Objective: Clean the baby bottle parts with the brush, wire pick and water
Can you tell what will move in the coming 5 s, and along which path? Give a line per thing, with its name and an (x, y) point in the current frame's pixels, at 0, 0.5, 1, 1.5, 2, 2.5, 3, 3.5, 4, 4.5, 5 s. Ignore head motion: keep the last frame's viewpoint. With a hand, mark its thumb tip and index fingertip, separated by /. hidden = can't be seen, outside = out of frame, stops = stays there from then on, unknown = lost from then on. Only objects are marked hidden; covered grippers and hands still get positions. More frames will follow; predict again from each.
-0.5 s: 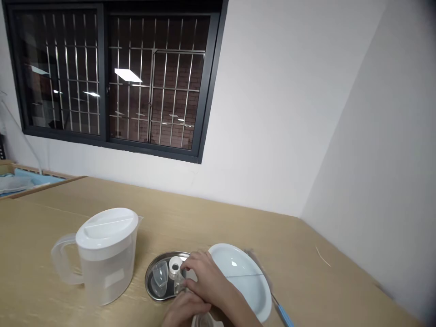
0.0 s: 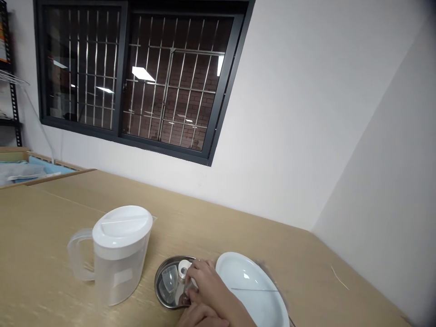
white screw collar ring: (184, 269) (184, 269) (187, 267) (185, 269) (203, 265) (214, 277) (213, 273) (221, 281) (220, 284) (224, 289) (222, 286)
clear silicone nipple: (189, 285) (211, 266) (250, 267) (258, 282) (249, 283) (230, 283) (223, 279) (232, 286) (231, 288) (235, 293) (232, 290)
right hand: (192, 292)/(186, 285) (210, 267)/(208, 262) (244, 268)/(246, 266) (249, 276)/(251, 274) (241, 284)/(245, 281) (227, 291)/(227, 285) (229, 294)/(221, 279) (231, 290)/(232, 279) (228, 291)/(231, 283) (229, 288)/(233, 285) (231, 289)/(233, 283)

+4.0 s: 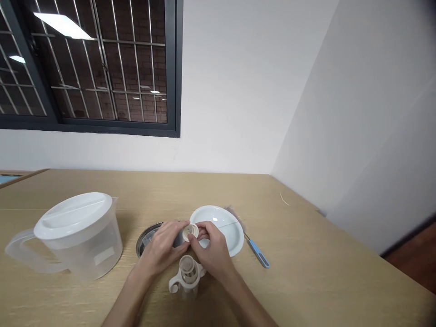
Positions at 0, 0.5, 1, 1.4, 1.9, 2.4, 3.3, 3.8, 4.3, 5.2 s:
clear baby bottle with white handles: (187, 277) (187, 277) (187, 277) (187, 277) (187, 277) (187, 277) (190, 277) (186, 268) stops
white screw collar ring: (190, 233) (194, 235) (191, 233) (194, 237) (191, 231) (192, 229) (196, 243) (189, 255) stops
clear silicone nipple: (191, 233) (194, 235) (191, 233) (195, 237) (191, 229) (192, 227) (205, 240) (194, 249) (193, 249) (187, 249)
left hand: (186, 239)/(191, 225) (185, 241)/(193, 227) (187, 243)/(188, 224) (190, 246)/(192, 228) (188, 240)/(188, 222) (188, 240)/(184, 220) (189, 301)/(197, 256) (188, 281)/(193, 253) (186, 283)/(191, 246) (185, 280)/(189, 251)
right hand: (192, 235)/(194, 229) (192, 233)/(196, 230) (193, 233)/(195, 229) (196, 229)/(199, 230) (193, 234)/(195, 230) (204, 227)/(201, 222) (197, 254)/(195, 234) (195, 266)/(185, 245) (195, 263)/(184, 245) (190, 264)/(181, 246)

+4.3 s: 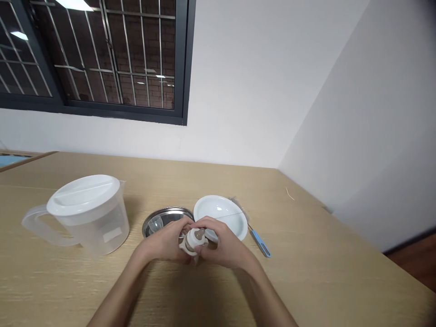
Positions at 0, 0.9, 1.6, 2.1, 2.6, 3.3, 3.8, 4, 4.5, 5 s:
left hand: (191, 265)/(196, 231) (191, 262)/(195, 236) (193, 264)/(198, 239) (192, 264)/(192, 239) (192, 262)/(190, 241) stops
right hand: (201, 248)/(191, 230) (195, 247)/(188, 230) (195, 250)/(185, 229) (195, 251)/(185, 232) (197, 250)/(185, 235) (193, 252)/(185, 235) (191, 251)/(182, 234) (191, 252)/(182, 237) (188, 255)/(187, 236) (189, 252)/(193, 225)

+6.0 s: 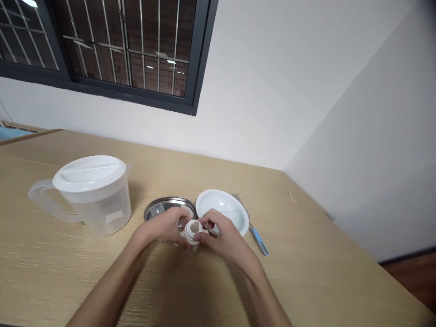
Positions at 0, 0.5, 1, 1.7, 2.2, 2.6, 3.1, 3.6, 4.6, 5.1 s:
clear baby bottle with white handles: (193, 239) (193, 240) (189, 242) (184, 244) (184, 246) (184, 246) (185, 247) (186, 244) (188, 239) (187, 248)
white screw collar ring: (193, 231) (195, 231) (191, 232) (188, 236) (190, 238) (188, 234) (188, 238) (186, 237) (191, 225) (189, 239)
clear silicone nipple: (195, 227) (196, 228) (194, 227) hidden hidden hidden hidden hidden (192, 219) (190, 234)
right hand: (199, 235)/(201, 229) (190, 242)/(189, 225) (195, 247)/(187, 232) (197, 239)/(183, 236) (181, 239)/(188, 231) (193, 242)/(189, 231) (182, 234)/(192, 230) (182, 234)/(187, 227) (210, 200)/(209, 202) (161, 209)/(166, 203)

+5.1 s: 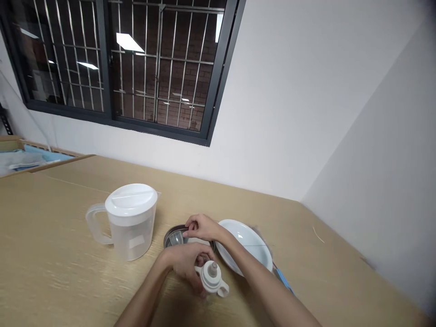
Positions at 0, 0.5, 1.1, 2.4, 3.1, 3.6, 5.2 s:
clear baby bottle with white handles: (211, 284) (212, 283) (212, 280) (212, 273) (212, 271) (213, 271) (216, 281)
white screw collar ring: (212, 273) (212, 272) (213, 269) (215, 266) (215, 265) (215, 265) (217, 254)
clear silicone nipple: (213, 268) (213, 268) (214, 265) (216, 260) (216, 260) (215, 261) (217, 244)
clear dome bottle cap: (176, 239) (177, 235) (201, 211) (217, 259) (217, 258) (216, 260) (218, 243)
left hand: (200, 303)/(214, 267) (196, 294)/(213, 264) (202, 296)/(214, 263) (210, 291)/(216, 264) (210, 289)/(214, 263) (211, 290)/(213, 260) (216, 285)/(219, 262)
right hand: (183, 237)/(186, 231) (173, 243)/(181, 234) (194, 219)/(195, 205) (222, 272)/(209, 261) (222, 271)/(212, 263) (227, 233)/(221, 228) (245, 240)/(243, 245)

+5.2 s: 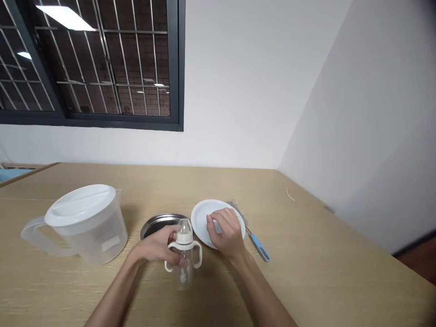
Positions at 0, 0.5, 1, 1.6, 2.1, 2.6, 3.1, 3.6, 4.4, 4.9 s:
clear baby bottle with white handles: (184, 263) (187, 250) (190, 252) (188, 252) (189, 250) (191, 252) stops
white screw collar ring: (185, 238) (185, 239) (191, 244) (190, 244) (190, 243) (192, 241) (192, 242) (192, 242) (191, 242) (190, 246)
clear silicone nipple: (185, 228) (185, 234) (191, 240) (191, 240) (191, 238) (193, 238) (192, 238) stops
clear dome bottle cap: (185, 227) (185, 233) (191, 238) (191, 238) (191, 237) (193, 237) (192, 236) (191, 237) (191, 238) (210, 223)
right hand: (211, 218)/(210, 223) (211, 220)/(214, 235) (200, 240)/(200, 226) (177, 256)/(190, 235) (177, 256)/(195, 238) (183, 249)/(196, 242) (183, 247)/(193, 243) (183, 247)/(191, 242) (183, 247)/(188, 241) (198, 227)/(204, 222)

